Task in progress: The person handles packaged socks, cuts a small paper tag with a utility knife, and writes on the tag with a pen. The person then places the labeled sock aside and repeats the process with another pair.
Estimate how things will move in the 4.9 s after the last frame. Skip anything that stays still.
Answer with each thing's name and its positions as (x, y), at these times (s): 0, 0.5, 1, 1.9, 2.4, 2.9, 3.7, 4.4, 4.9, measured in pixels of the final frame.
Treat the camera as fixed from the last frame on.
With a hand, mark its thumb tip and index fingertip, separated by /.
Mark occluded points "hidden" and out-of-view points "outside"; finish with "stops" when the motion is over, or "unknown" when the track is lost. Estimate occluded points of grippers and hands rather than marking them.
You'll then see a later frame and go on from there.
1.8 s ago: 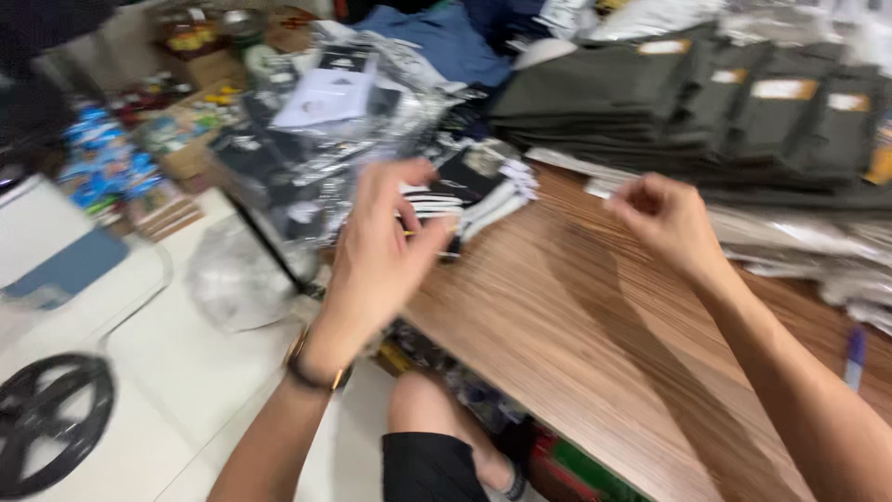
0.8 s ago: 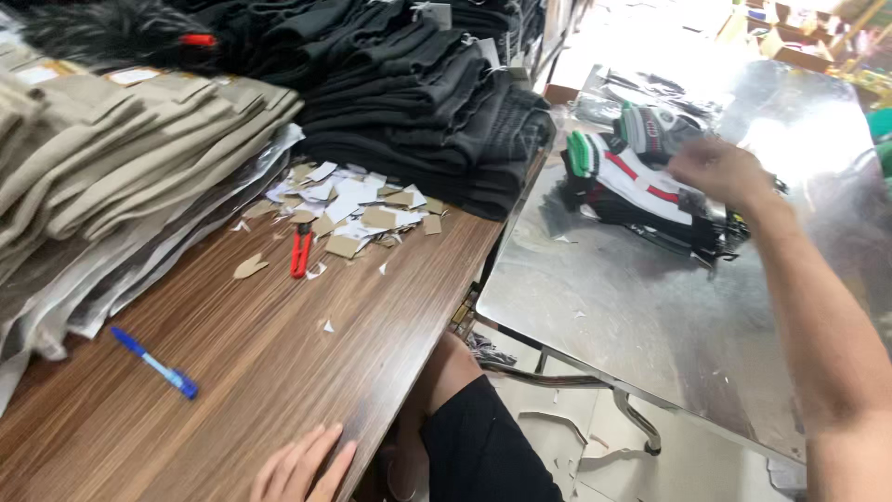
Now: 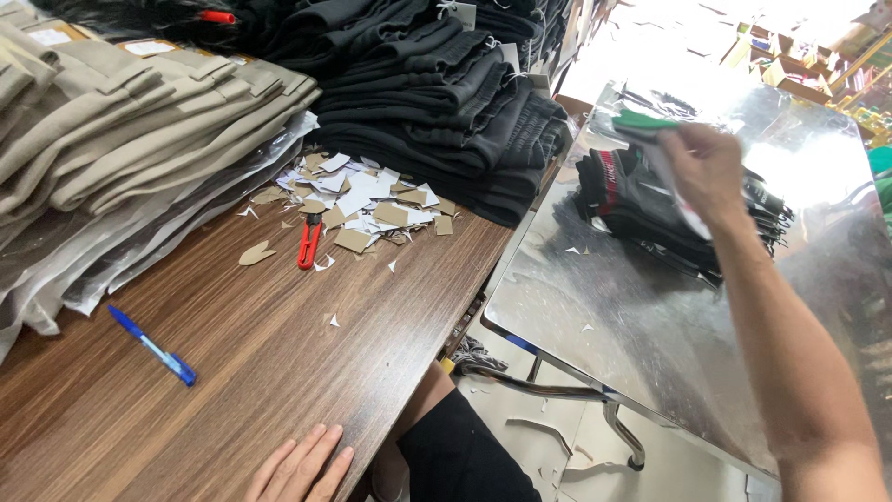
white socks with green cuff and red stripe: (672, 179) (455, 242) outside outside outside stops
small white paper tag: hidden hidden hidden hidden hidden hidden (128, 430) (93, 447) (82, 462)
left hand: (341, 483)/(348, 453) outside/(287, 392) outside outside outside outside (113, 445)/(130, 435) (74, 464)/(86, 452) (68, 475)/(75, 452)
right hand: (665, 136)/(658, 135) (530, 143)/(497, 131) outside (245, 463)/(215, 451) (348, 243)/(341, 225) (359, 262)/(365, 241) (188, 422)/(185, 414) (347, 307)/(343, 258) (158, 399)/(124, 360)

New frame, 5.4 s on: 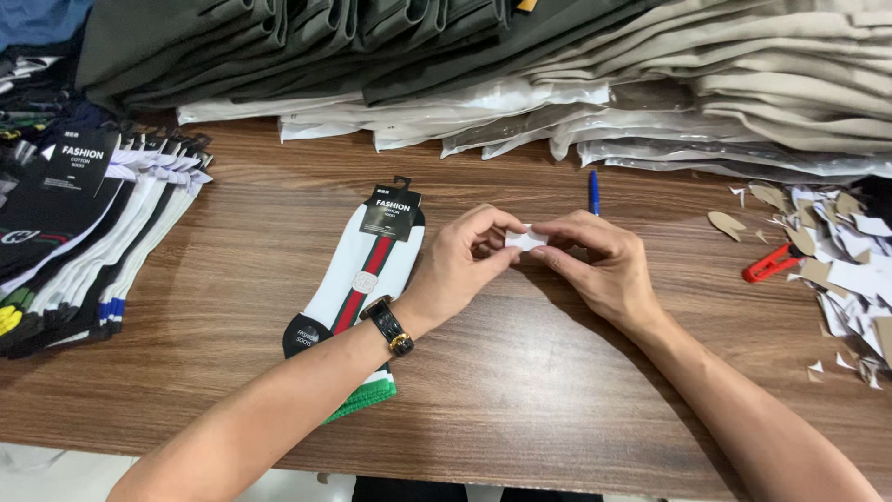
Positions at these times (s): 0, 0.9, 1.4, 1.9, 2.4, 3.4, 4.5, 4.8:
small white paper tag: (525, 240) (526, 246) (528, 252) (524, 240) (507, 237) (507, 233) (503, 233) (512, 226)
red cutter snips: (771, 262) (771, 262) (771, 262) (771, 262) (771, 262) (774, 267) (546, 217) (550, 232)
blue pen: (594, 199) (594, 199) (594, 199) (594, 199) (588, 222) (589, 199) stops
left hand: (520, 252)/(523, 229) (525, 254)/(529, 240) (524, 250)/(524, 257) (519, 242)/(523, 230) (499, 237)/(506, 224) (502, 235)/(509, 216) (507, 229)/(515, 221) (511, 235)/(517, 228)
right hand: (541, 256)/(537, 233) (549, 249)/(541, 236) (547, 253)/(542, 243) (551, 253)/(549, 239) (578, 245)/(613, 246) (766, 279)/(799, 274) (546, 226)/(540, 222) (549, 243)/(544, 245)

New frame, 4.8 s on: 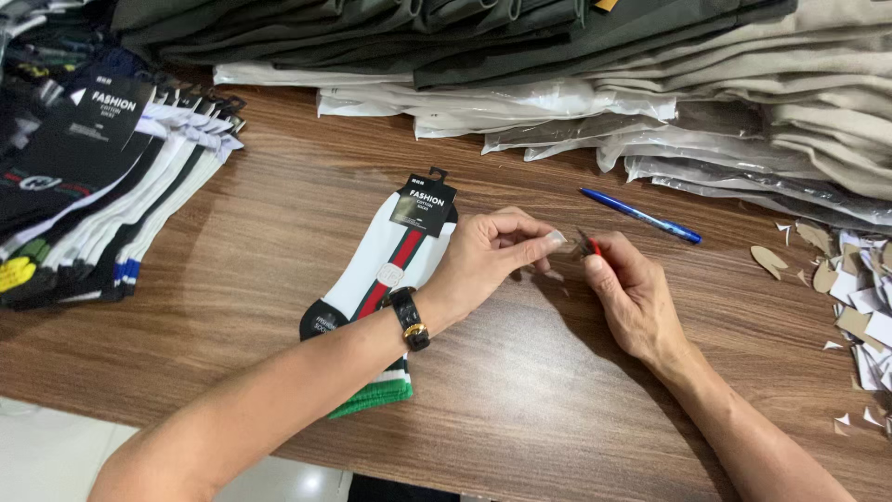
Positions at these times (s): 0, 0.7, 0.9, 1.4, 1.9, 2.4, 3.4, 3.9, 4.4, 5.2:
small white paper tag: (553, 238) (562, 250) (561, 252) (560, 253) (560, 257) (550, 254) (542, 239) (541, 239) (542, 240) (560, 249)
red cutter snips: (591, 248) (582, 257) (581, 260) (576, 255) (575, 255) (601, 270) (576, 250) (572, 247) (573, 247) (607, 255)
right hand: (588, 261)/(580, 260) (572, 270)/(568, 269) (571, 270)/(568, 270) (575, 270)/(566, 275) (580, 264)/(578, 280) (562, 276)/(560, 259) (567, 262)/(551, 262) (569, 260)/(559, 276) (573, 259)/(569, 287) (573, 258)/(566, 250)

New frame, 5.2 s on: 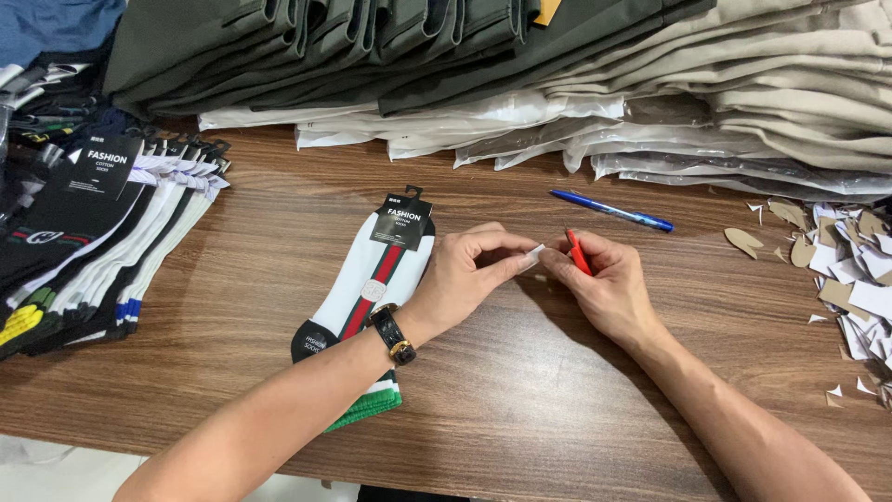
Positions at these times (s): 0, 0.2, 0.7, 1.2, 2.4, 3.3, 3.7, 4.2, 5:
small white paper tag: (534, 252) (530, 254) (525, 245) (517, 239) (524, 243) (527, 244) (527, 245) (527, 246) (527, 254)
red cutter snips: (577, 254) (586, 244) (669, 218) (608, 245) (539, 247) (543, 248) stops
left hand: (528, 263)/(537, 242) (523, 256)/(529, 245) (518, 248)/(526, 237) (512, 240)/(518, 232) (514, 243)/(522, 233) (518, 245)/(528, 236) (519, 245)/(528, 238) (517, 246)/(527, 239) (520, 252)/(530, 249)
right hand: (548, 259)/(542, 252) (561, 251)/(551, 246) (673, 225)/(665, 221) (629, 240)/(593, 267) (537, 261)/(528, 270) (543, 261)/(534, 275) (548, 259)/(539, 279) (547, 258)/(539, 280) (553, 261)/(559, 291)

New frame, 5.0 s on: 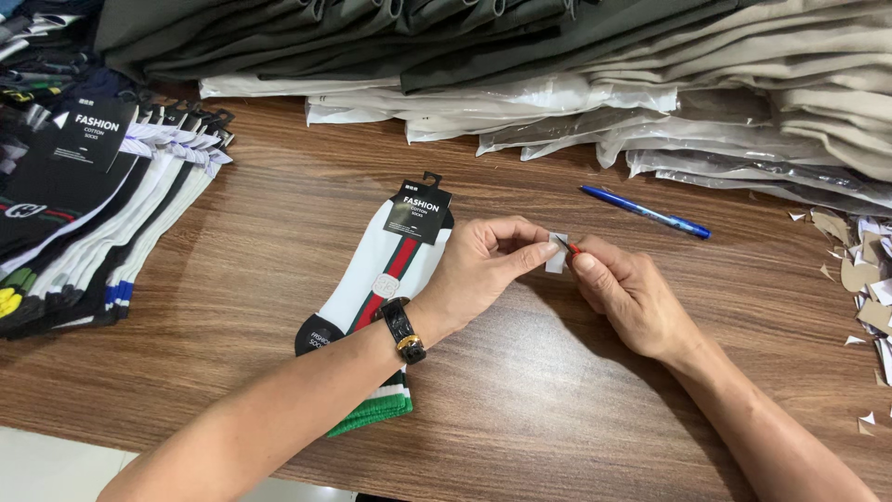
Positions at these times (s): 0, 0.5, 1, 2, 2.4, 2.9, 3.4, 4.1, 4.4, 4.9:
small white paper tag: (556, 252) (556, 259) (558, 270) (553, 259) (534, 240) (549, 241) (569, 253) (556, 247) stops
red cutter snips: (574, 248) (576, 252) (576, 258) (636, 219) (580, 245) (682, 234) (616, 258) (576, 250) stops
left hand: (549, 251)/(558, 247) (554, 257)/(558, 254) (557, 266)/(560, 265) (550, 256)/(557, 248) (532, 237)/(534, 231) (546, 253)/(553, 240) (557, 271)/(568, 244) (549, 253)/(561, 241) (552, 259)/(562, 249) (553, 259)/(563, 249)
right hand: (582, 261)/(585, 294) (585, 264)/(587, 295) (585, 265)/(587, 296) (626, 227)/(615, 254) (575, 255)/(561, 211) (653, 227)/(632, 267) (581, 261)/(577, 266) (586, 263)/(566, 272) (585, 265)/(566, 275) (588, 266)/(574, 287)

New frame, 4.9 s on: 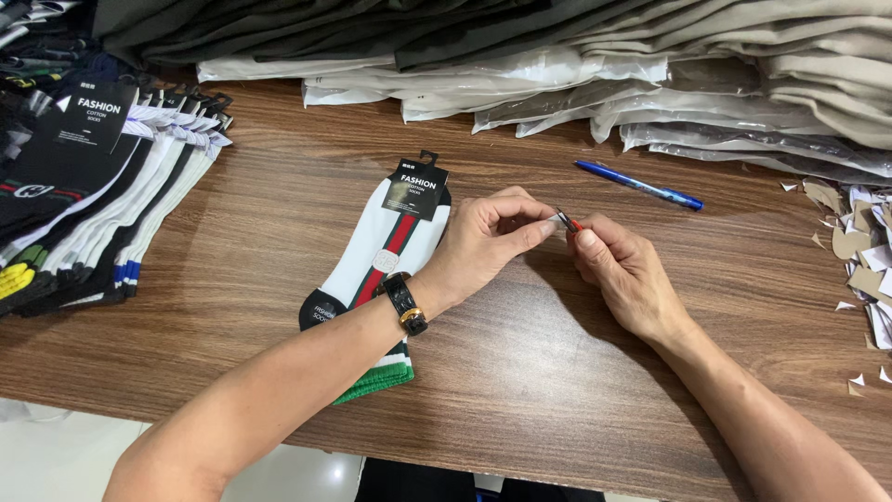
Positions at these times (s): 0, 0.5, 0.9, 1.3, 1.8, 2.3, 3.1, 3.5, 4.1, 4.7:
small white paper tag: (555, 222) (558, 224) (556, 222) (560, 229) (547, 217) (532, 201) (537, 203) stops
red cutter snips: (573, 224) (574, 227) (606, 227) (609, 229) (597, 230) (567, 240) (562, 224) (567, 227) stops
left hand: (550, 229)/(560, 220) (552, 230)/(561, 222) (550, 230)/(562, 221) (549, 241)/(562, 222) (543, 222)/(554, 213) (527, 203)/(536, 210) (533, 208)/(546, 209) (536, 212)/(549, 212) stops
right hand: (584, 237)/(571, 259) (586, 235)/(580, 265) (617, 219)/(590, 246) (571, 233)/(572, 235) (571, 231)/(565, 232) (581, 226)/(547, 254) (578, 225)/(552, 256) (580, 225)/(556, 254) (580, 227)/(556, 255) (582, 226)/(567, 259)

